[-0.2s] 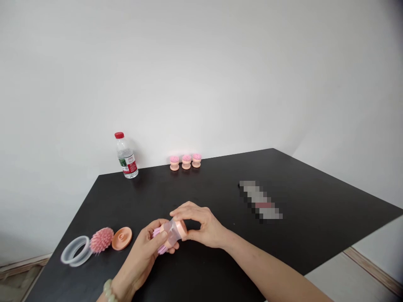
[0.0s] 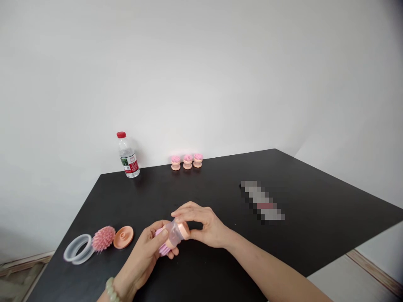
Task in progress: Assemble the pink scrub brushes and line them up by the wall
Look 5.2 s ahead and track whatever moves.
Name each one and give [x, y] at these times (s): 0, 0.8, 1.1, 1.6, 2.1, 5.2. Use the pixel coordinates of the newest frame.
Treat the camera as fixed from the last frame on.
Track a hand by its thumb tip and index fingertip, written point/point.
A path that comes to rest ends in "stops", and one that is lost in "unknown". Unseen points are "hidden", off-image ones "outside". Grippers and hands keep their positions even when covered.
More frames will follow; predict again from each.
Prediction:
pink scrub brush with clear body and peach cap: [173, 236] [172, 234] [172, 232] [170, 233] [167, 231] [197, 165]
peach round brush lid: [123, 237] [123, 237] [123, 237] [123, 237] [123, 237] [151, 232]
left hand: [172, 226]/[178, 230] [172, 228]/[176, 229] [179, 245]/[174, 225] [181, 245]/[173, 224] [178, 238]/[171, 222] [146, 234]/[151, 222]
right hand: [182, 235]/[174, 225] [182, 237]/[173, 221] [180, 252]/[175, 218] [178, 243]/[181, 229] [176, 242]/[172, 215] [154, 233]/[148, 234]

